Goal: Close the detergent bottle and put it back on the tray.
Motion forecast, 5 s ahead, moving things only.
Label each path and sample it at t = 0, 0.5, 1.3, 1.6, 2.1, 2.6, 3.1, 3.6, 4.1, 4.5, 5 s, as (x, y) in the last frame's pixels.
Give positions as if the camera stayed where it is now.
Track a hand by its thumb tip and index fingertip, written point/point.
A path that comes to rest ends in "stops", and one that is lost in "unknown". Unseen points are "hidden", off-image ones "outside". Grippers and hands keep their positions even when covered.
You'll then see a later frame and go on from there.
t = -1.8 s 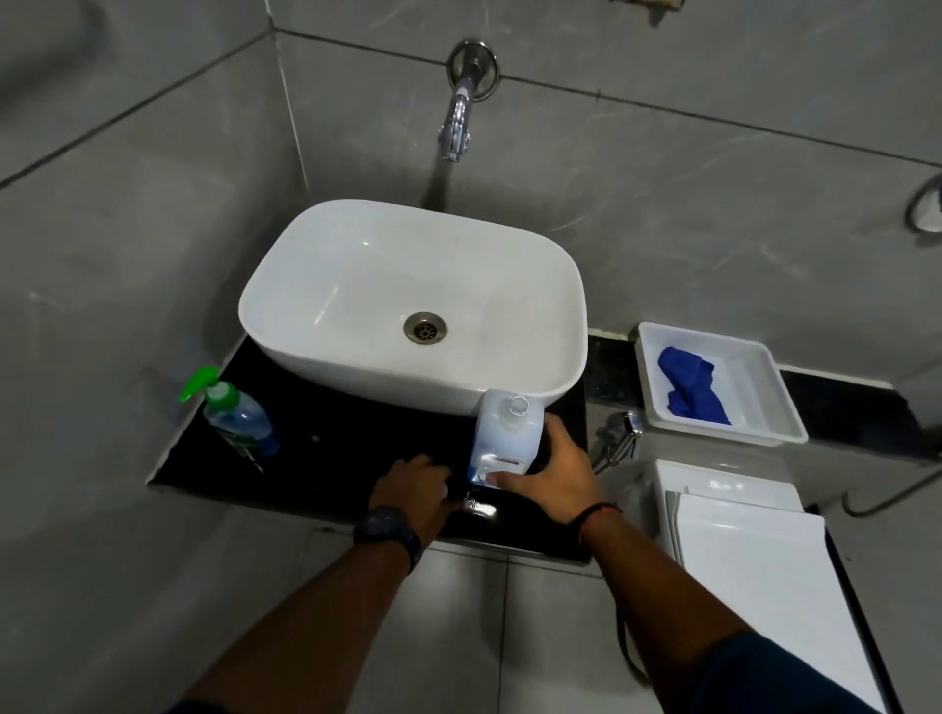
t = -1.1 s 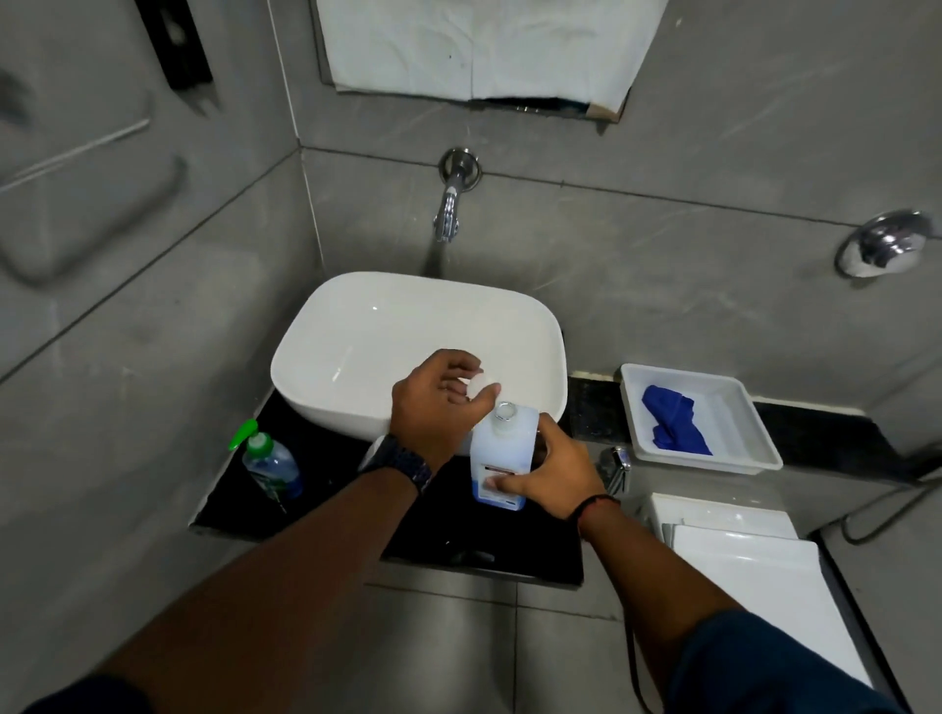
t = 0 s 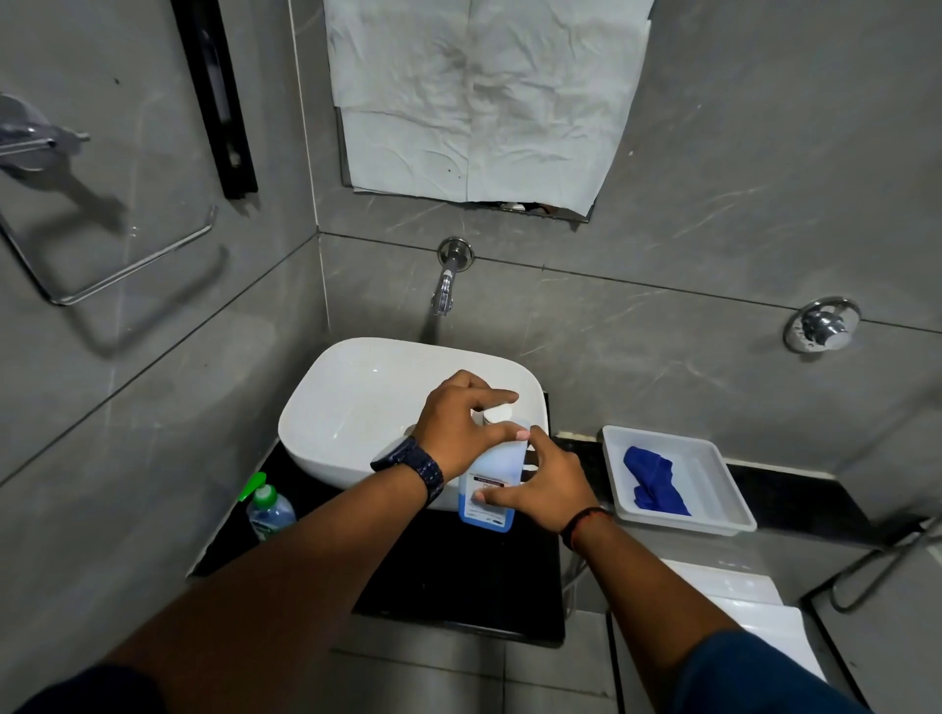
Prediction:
translucent bottle of blue detergent: (493, 474) (496, 465) (500, 469) (499, 466) (499, 466) (507, 468) (507, 472) (569, 429) (669, 393) (710, 425) (704, 451)
white bottle cap: (499, 412) (499, 404) (506, 405) (510, 407) (506, 402) (518, 403) (516, 403) (595, 369) (687, 346) (728, 391) (720, 427)
left hand: (522, 427)/(515, 392) (526, 415)/(488, 408) (531, 425)/(514, 386) (513, 402)/(496, 397) (532, 413)/(511, 393) (538, 412)/(511, 395) (531, 409)/(508, 390) (621, 372)/(578, 367) (656, 374)/(632, 330) (654, 441)/(635, 407) (635, 467)/(613, 435)
right hand: (476, 492)/(508, 433) (478, 483)/(509, 427) (482, 488)/(515, 430) (479, 484)/(514, 430) (477, 482)/(515, 425) (488, 483)/(526, 425) (497, 486)/(518, 431) (551, 456)/(579, 408) (650, 401)/(686, 394) (696, 426)/(728, 422) (690, 454)/(719, 449)

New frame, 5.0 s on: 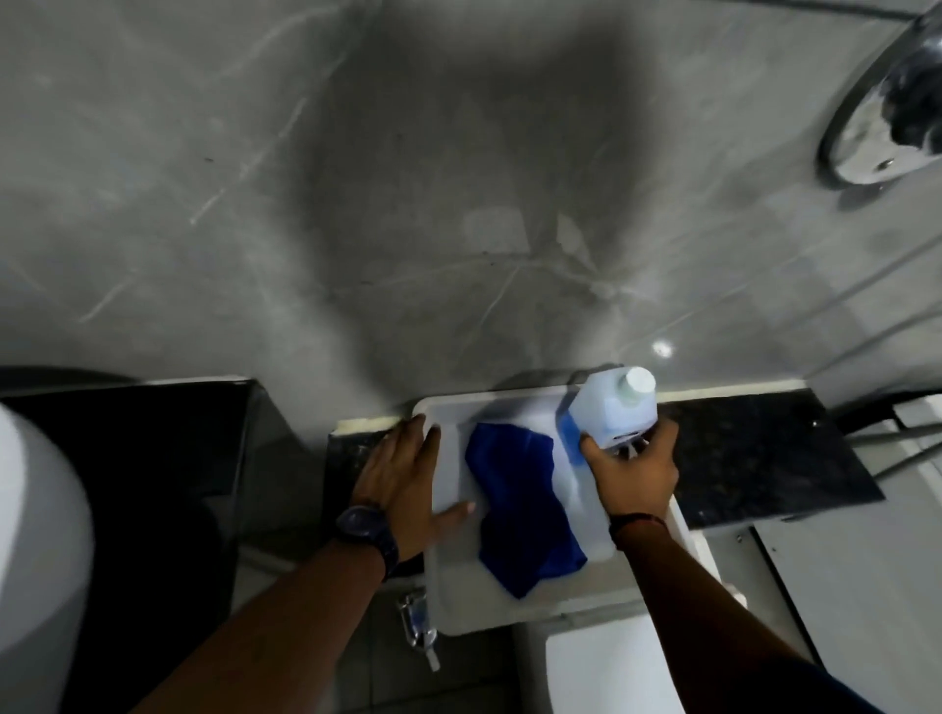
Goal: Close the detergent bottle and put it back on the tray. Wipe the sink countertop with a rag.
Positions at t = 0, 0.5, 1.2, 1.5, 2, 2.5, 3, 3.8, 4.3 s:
blue rag: (521, 505) (504, 481) (509, 505) outside outside outside outside outside outside
left hand: (471, 496)/(433, 420) (463, 476)/(431, 411) (454, 558)/(423, 450) unknown
right hand: (580, 437)/(635, 418) (477, 503)/(517, 452) (525, 503)/(543, 447) outside outside outside outside outside outside

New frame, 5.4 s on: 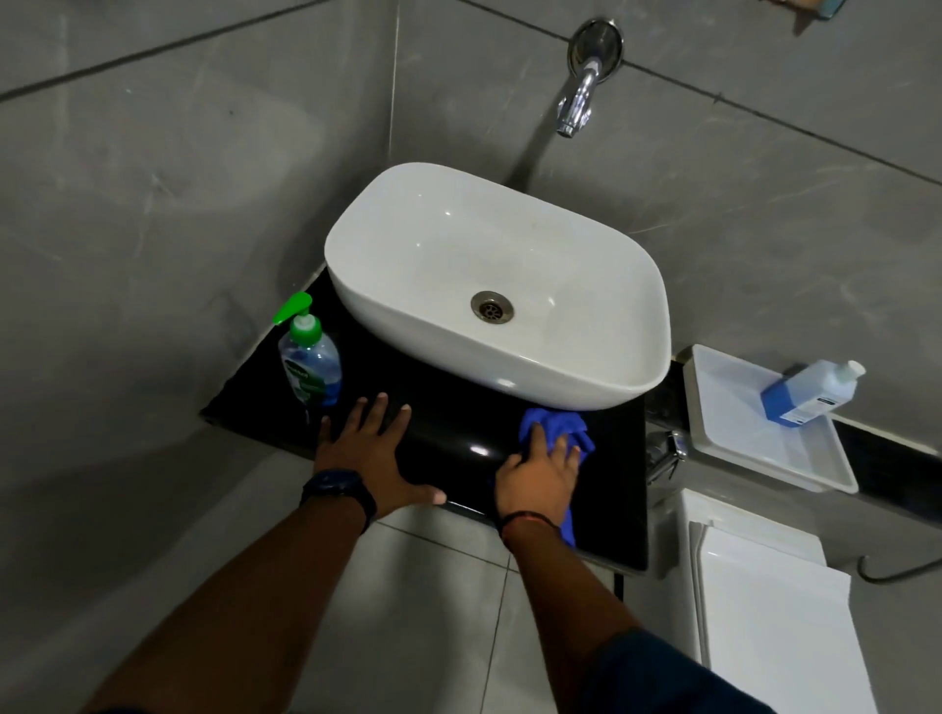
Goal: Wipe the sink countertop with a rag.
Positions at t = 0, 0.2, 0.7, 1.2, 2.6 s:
blue rag: (555, 449) (453, 421) (583, 455) (453, 427) (750, 404)
left hand: (443, 495)/(405, 402) (432, 477)/(402, 399) (442, 495)/(399, 400) (441, 492)/(399, 400) (738, 396)/(726, 365)
right hand: (514, 454)/(535, 421) (433, 443)/(438, 401) (555, 474)/(570, 438) (454, 461)/(445, 420) (754, 408)/(749, 389)

